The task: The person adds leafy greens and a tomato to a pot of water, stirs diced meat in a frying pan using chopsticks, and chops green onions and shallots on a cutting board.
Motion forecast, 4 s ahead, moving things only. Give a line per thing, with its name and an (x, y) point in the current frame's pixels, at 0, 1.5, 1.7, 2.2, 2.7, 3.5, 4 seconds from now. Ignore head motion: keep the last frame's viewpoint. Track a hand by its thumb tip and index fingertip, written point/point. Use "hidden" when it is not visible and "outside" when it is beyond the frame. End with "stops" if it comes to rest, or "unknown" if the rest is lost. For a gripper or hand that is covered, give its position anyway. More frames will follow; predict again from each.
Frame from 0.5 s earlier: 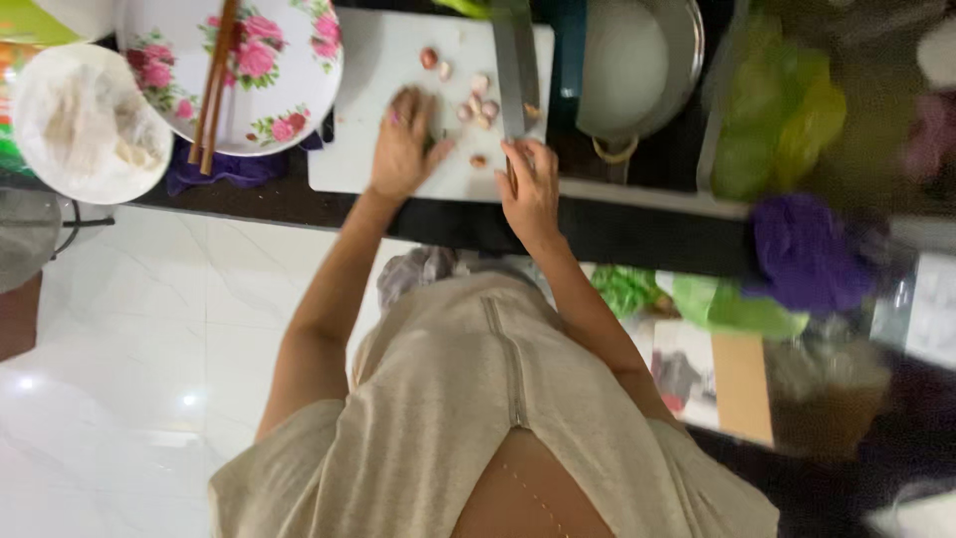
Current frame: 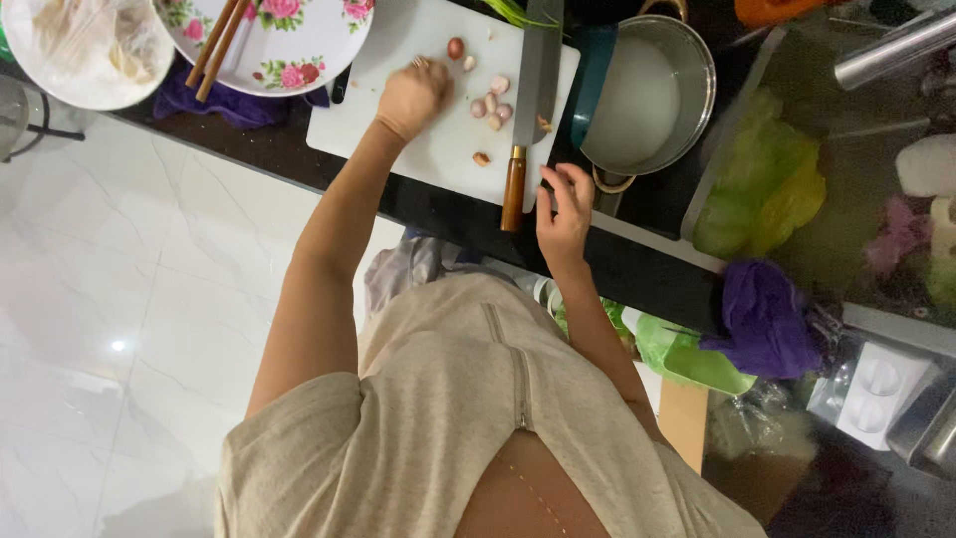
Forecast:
handful of chopped green onions: (429, 84) outside outside outside outside hidden hidden
left hand: (449, 78)/(435, 80) outside outside unknown
right hand: (540, 187)/(543, 170) (411, 66)/(425, 64) (410, 69)/(425, 70) (317, 55)/(345, 67) (307, 75)/(347, 92) (365, 307)/(362, 298) (352, 366)/(352, 356)

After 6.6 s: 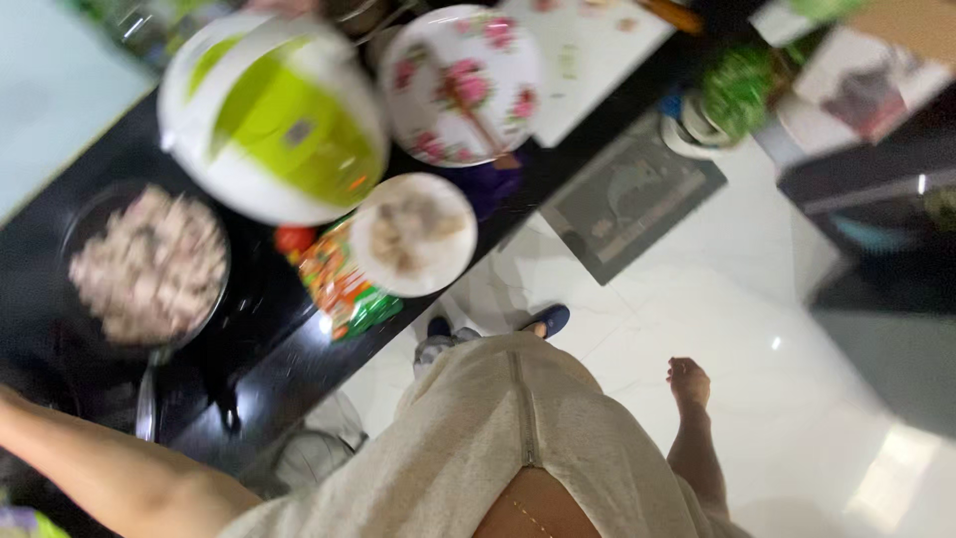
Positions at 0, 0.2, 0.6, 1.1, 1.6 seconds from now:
knife with wooden handle: (665, 10) (665, 10) (665, 10) (665, 10) (706, 26)
right hand: (668, 350)/(666, 356) (670, 374)/(666, 378) (681, 357)/(674, 357) (711, 197)/(712, 190) (684, 99)/(690, 62)

